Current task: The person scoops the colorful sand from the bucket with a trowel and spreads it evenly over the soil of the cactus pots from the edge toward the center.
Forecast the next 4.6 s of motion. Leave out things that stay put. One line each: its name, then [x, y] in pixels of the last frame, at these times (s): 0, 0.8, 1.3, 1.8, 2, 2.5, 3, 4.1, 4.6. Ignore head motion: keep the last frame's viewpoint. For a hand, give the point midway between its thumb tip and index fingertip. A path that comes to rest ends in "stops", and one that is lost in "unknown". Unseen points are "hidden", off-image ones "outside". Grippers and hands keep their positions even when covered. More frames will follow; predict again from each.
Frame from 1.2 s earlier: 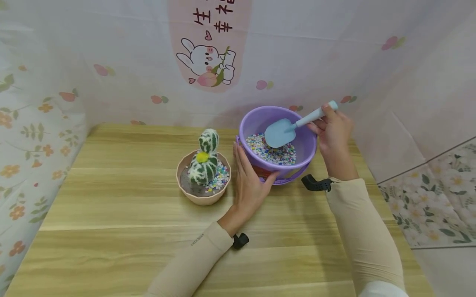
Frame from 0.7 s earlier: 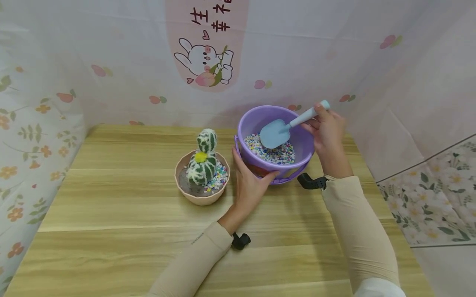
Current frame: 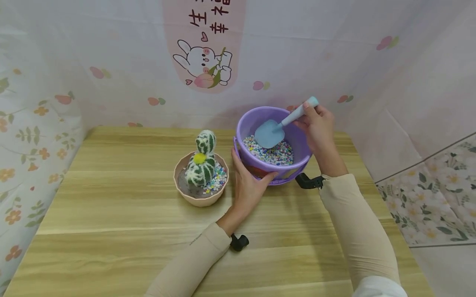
light blue plastic trowel: [281, 126] [277, 129] [274, 138] [277, 141] [278, 140] [278, 136] [282, 130] [288, 126] [293, 126]
right hand: [304, 103] [293, 106] [283, 115] [286, 116] [287, 114] [293, 108] [305, 103] [319, 104] [325, 105]

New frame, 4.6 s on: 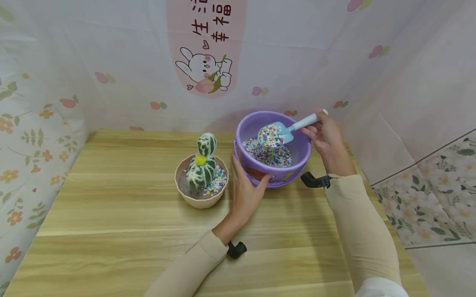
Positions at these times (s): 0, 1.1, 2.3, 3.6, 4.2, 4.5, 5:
light blue plastic trowel: [290, 130] [286, 140] [288, 144] [288, 149] [281, 152] [279, 152] [273, 153]
left hand: [254, 163] [239, 190] [189, 194] [202, 174] [198, 171] [196, 170] [200, 174]
right hand: [321, 109] [317, 120] [319, 125] [319, 131] [313, 134] [313, 136] [308, 139]

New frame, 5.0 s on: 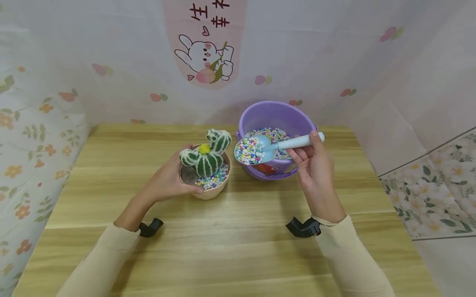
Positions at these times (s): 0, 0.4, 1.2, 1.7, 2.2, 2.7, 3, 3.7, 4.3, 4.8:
light blue plastic trowel: [277, 146] [272, 152] [266, 165] [259, 174] [261, 169] [258, 162] [257, 162] [254, 156] [253, 152] [251, 148]
peach pot with cactus: [205, 170] [205, 174] [203, 175] [201, 178] stops
left hand: [202, 168] [199, 168] [198, 170] [197, 174] [195, 174] [195, 174] [195, 174] [195, 174] [195, 174] [189, 172]
right hand: [314, 130] [309, 136] [304, 150] [294, 160] [296, 157] [293, 147] [291, 144] [287, 138] [285, 133] [283, 130]

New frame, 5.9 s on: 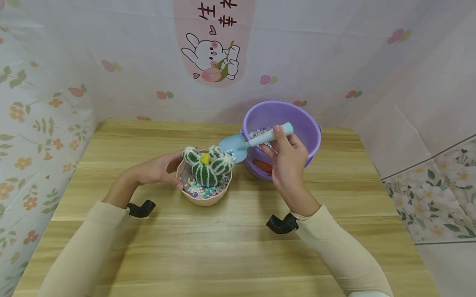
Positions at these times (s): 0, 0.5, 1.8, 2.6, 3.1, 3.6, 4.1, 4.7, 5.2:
light blue plastic trowel: [249, 144] [249, 144] [246, 142] [243, 141] [242, 142] [245, 140] [252, 135] [273, 124] [288, 117]
left hand: [194, 169] [194, 172] [195, 168] [194, 164] [194, 163] [193, 163] [186, 155] [181, 130] [225, 129]
right hand: [278, 127] [278, 127] [271, 126] [265, 126] [264, 126] [269, 124] [282, 117] [308, 107] [326, 102]

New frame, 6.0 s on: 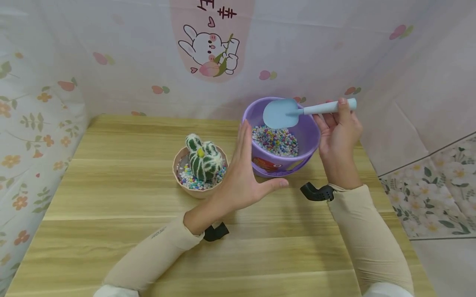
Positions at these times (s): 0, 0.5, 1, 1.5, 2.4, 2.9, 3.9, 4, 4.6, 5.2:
light blue plastic trowel: [303, 111] [311, 110] [311, 107] [302, 107] [279, 121] [284, 131] [288, 129] [289, 128] [296, 123] [300, 120]
left hand: [271, 152] [265, 146] [264, 139] stops
right hand: [343, 98] [351, 97] [345, 90] [326, 89] [286, 106] [295, 109] [311, 104] [313, 104] [326, 102] [331, 102]

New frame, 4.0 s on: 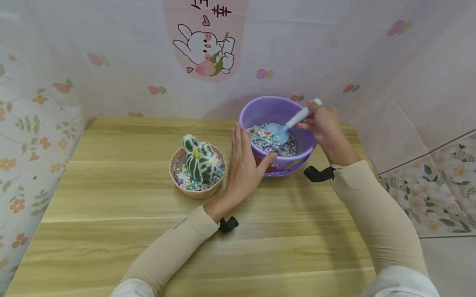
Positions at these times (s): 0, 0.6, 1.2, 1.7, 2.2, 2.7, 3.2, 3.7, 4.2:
light blue plastic trowel: [286, 127] [293, 122] [298, 119] stops
right hand: [311, 102] [324, 100] [329, 100] [335, 98] [336, 101] stops

